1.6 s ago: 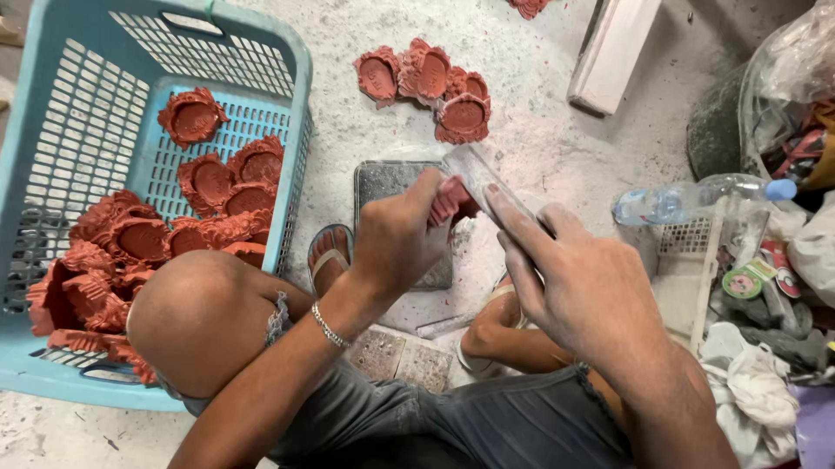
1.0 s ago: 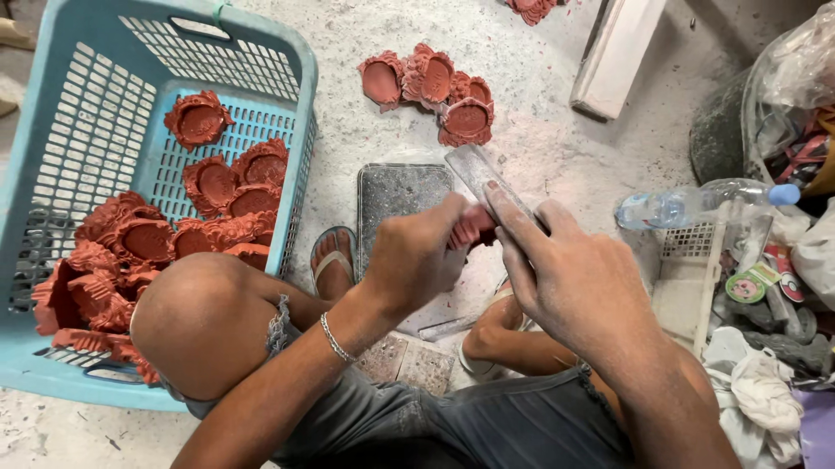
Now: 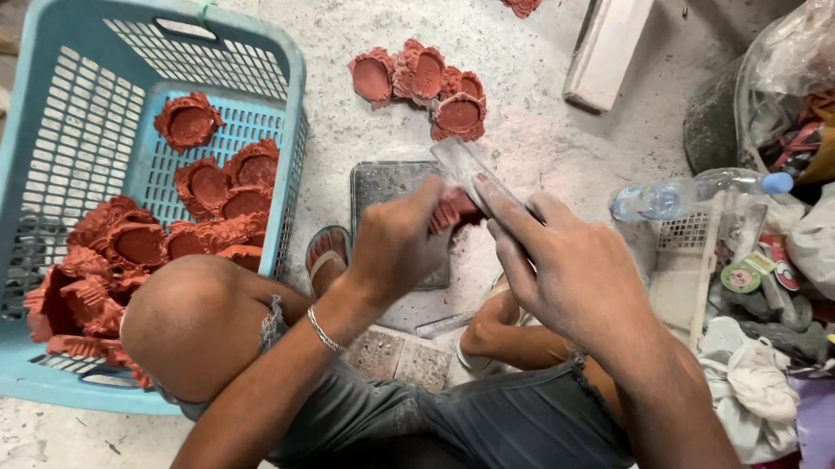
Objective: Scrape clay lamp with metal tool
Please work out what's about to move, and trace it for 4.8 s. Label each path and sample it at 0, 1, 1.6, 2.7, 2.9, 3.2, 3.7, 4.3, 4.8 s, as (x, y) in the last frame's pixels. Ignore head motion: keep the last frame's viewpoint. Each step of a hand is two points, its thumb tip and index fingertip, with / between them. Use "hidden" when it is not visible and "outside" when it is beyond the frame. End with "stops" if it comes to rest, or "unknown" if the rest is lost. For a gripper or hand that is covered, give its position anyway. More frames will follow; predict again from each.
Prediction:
red clay lamp: (451, 211) (399, 165) (449, 213) (425, 203) (427, 203) (422, 194) (419, 189) (413, 182) (450, 209)
flat metal file: (485, 198) (483, 213) (487, 176) (477, 173) (473, 165) (456, 176) (464, 179) (480, 199) (497, 186)
left hand: (461, 204)/(441, 212) (420, 170)/(396, 165) (444, 200)/(441, 199) (440, 194)/(429, 188) (433, 190)/(420, 192) (422, 184)/(414, 198) (448, 188)/(425, 192) (426, 175)/(411, 181) (459, 211)/(444, 200)
right hand: (501, 243)/(480, 188) (511, 250)/(480, 196) (497, 213)/(475, 166) (489, 215)/(468, 169) (483, 196)/(468, 142) (474, 215)/(458, 161) (479, 234)/(465, 177) (503, 239)/(475, 186) (513, 223)/(491, 176)

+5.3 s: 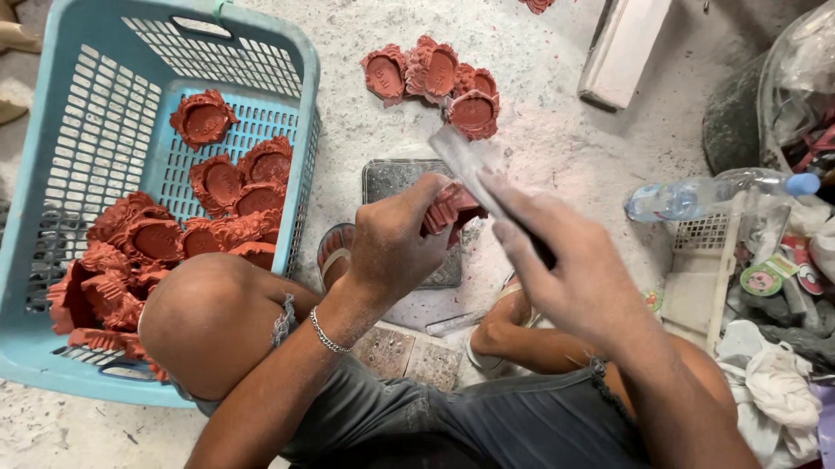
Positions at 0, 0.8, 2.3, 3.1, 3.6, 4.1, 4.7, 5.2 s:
red clay lamp: (450, 210) (452, 208) (485, 223) (469, 219) (465, 224) (471, 219) (463, 218) (466, 214)
flat metal file: (489, 193) (495, 180) (578, 112) (514, 153) (546, 169) (522, 184) (514, 193) (522, 188)
left hand: (459, 203)/(449, 192) (472, 211)/(448, 193) (503, 231)/(499, 196) (467, 220)/(479, 186) (485, 230)/(473, 208) (499, 236)/(471, 220) (478, 233)/(461, 214) (485, 235)/(460, 215)
right hand: (503, 226)/(492, 168) (499, 223)/(495, 158) (571, 159)/(597, 103) (519, 188)/(517, 139) (552, 206)/(562, 165) (532, 213)/(536, 157) (523, 217)/(518, 171) (536, 218)/(521, 169)

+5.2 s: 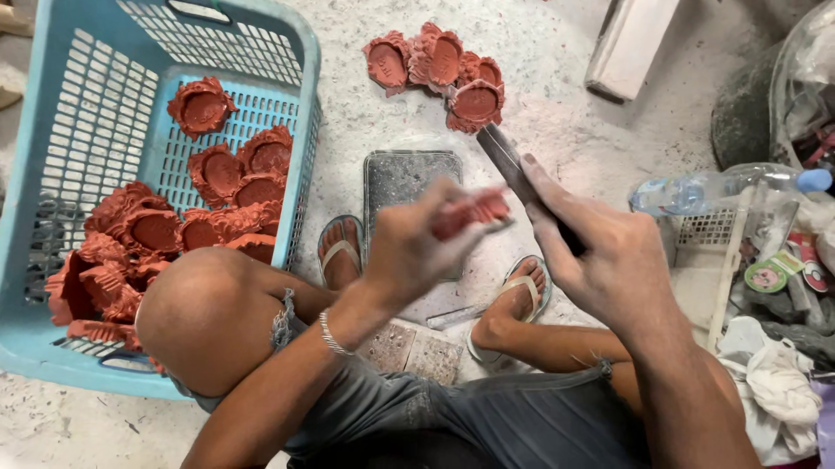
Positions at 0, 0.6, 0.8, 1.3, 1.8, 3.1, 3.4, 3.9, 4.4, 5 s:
red clay lamp: (470, 214) (465, 213) (428, 188) (469, 230) (438, 199) (447, 215) (438, 207) (432, 201) (458, 225) (442, 213)
flat metal file: (527, 188) (527, 186) (573, 187) (519, 188) (510, 179) (520, 204) (535, 209) (508, 190) (518, 175) (516, 182)
left hand: (489, 235)/(464, 215) (493, 236)/(470, 211) (464, 196)/(427, 181) (486, 243)/(468, 218) (474, 216)/(448, 191) (468, 232)/(450, 204) (460, 216)/(441, 194) (463, 211)/(440, 191) (487, 240)/(462, 209) (474, 233)/(453, 207)
right hand: (541, 219)/(527, 169) (540, 218)/(529, 167) (578, 218)/(579, 163) (534, 219)/(523, 168) (528, 215)/(520, 155) (530, 228)/(512, 173) (552, 237)/(535, 180) (528, 212)/(525, 156) (539, 209)/(533, 153) (533, 210)/(534, 156)

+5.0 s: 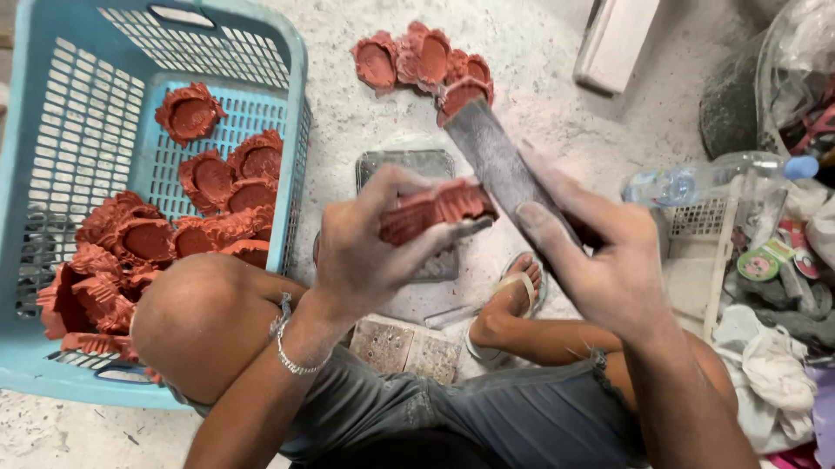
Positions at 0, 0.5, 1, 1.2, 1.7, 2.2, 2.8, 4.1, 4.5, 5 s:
red clay lamp: (437, 212) (461, 233) (417, 191) (457, 230) (442, 216) (441, 214) (456, 237) (501, 221) (463, 195) (431, 200)
flat metal file: (510, 180) (507, 170) (543, 160) (512, 170) (509, 185) (584, 134) (534, 184) (613, 121) (566, 172) (493, 192)
left hand: (470, 232)/(447, 206) (488, 248)/(464, 220) (443, 204)/(407, 174) (470, 239)/(446, 212) (479, 238)/(453, 213) (462, 231)/(434, 197) (485, 274)/(450, 240) (523, 246)/(493, 176) (470, 203)/(461, 172) (460, 202)/(453, 165)
right hand: (527, 208)/(527, 153) (521, 201)/(514, 146) (547, 196)/(550, 139) (525, 206)/(531, 150) (536, 214)/(542, 156) (580, 174)/(598, 114) (539, 202)/(551, 148) (594, 151)/(571, 159) (581, 195)/(599, 166) (510, 229)/(513, 187)

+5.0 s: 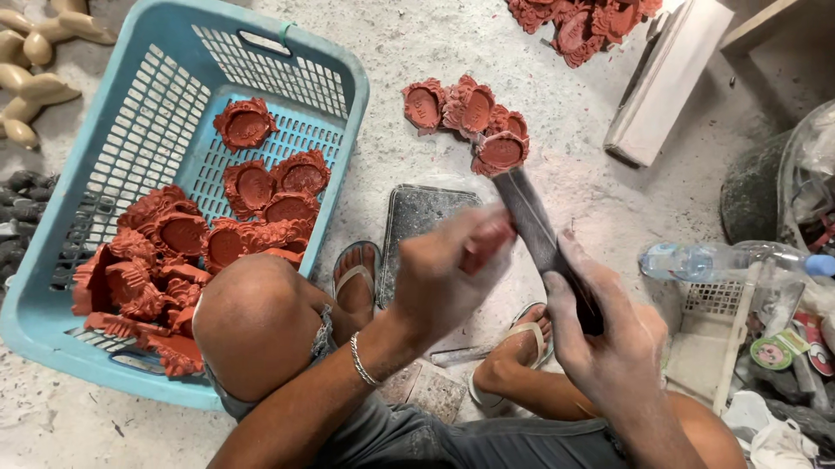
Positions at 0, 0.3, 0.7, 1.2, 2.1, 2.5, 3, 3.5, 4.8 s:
red clay lamp: (485, 242) (501, 266) (501, 247) (509, 270) (478, 246) (504, 267) (503, 266) (532, 281) (497, 266)
flat metal file: (544, 245) (530, 220) (604, 192) (539, 213) (532, 241) (537, 222) (532, 223) (617, 209) (518, 222)
left hand: (511, 248)/(512, 215) (508, 250)/(508, 221) (507, 256)/(509, 229) (523, 265)/(525, 252) (504, 247)/(500, 233) (512, 266)/(513, 248) (503, 269)/(507, 253) (536, 295)/(525, 259) (511, 270)/(500, 241)
right hand: (556, 281)/(565, 243) (543, 264)/(548, 226) (596, 235)/(601, 199) (559, 251)/(560, 214) (535, 282)/(549, 218) (544, 263)/(542, 213) (550, 257)/(546, 209) (608, 241)/(619, 207) (535, 272)/(524, 217)

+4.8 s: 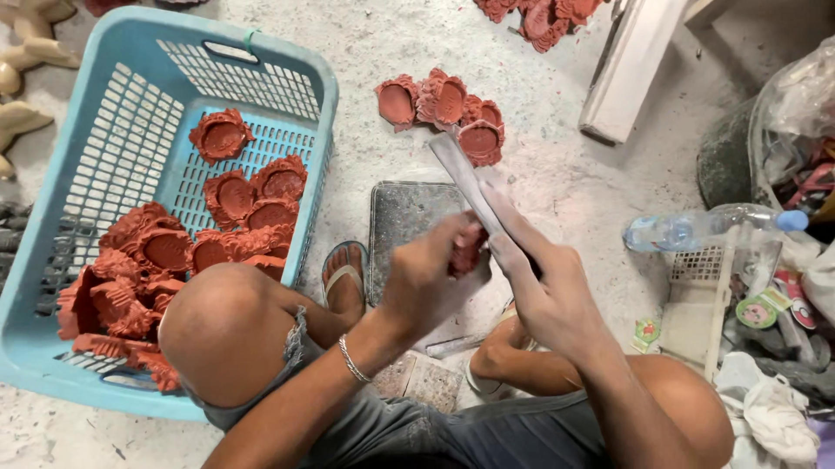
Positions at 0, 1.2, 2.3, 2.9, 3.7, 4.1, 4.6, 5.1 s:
red clay lamp: (466, 248) (465, 237) (445, 207) (495, 254) (483, 244) (478, 252) (445, 226) (466, 241)
flat metal file: (480, 202) (482, 200) (539, 205) (573, 183) (556, 211) (517, 206) (489, 218) (498, 200)
left hand: (481, 250)/(466, 222) (470, 245)/(463, 211) (454, 232)/(439, 195) (490, 274)/(476, 224) (487, 259)/(481, 230) (484, 257)/(484, 231) (466, 231)/(460, 215) (476, 243)/(475, 224)
right hand: (500, 248)/(486, 197) (499, 240)/(474, 200) (539, 246)/(532, 192) (573, 219)/(594, 173) (547, 255)/(560, 195) (530, 247)/(539, 197) (509, 257)/(504, 205) (518, 246)/(508, 200)

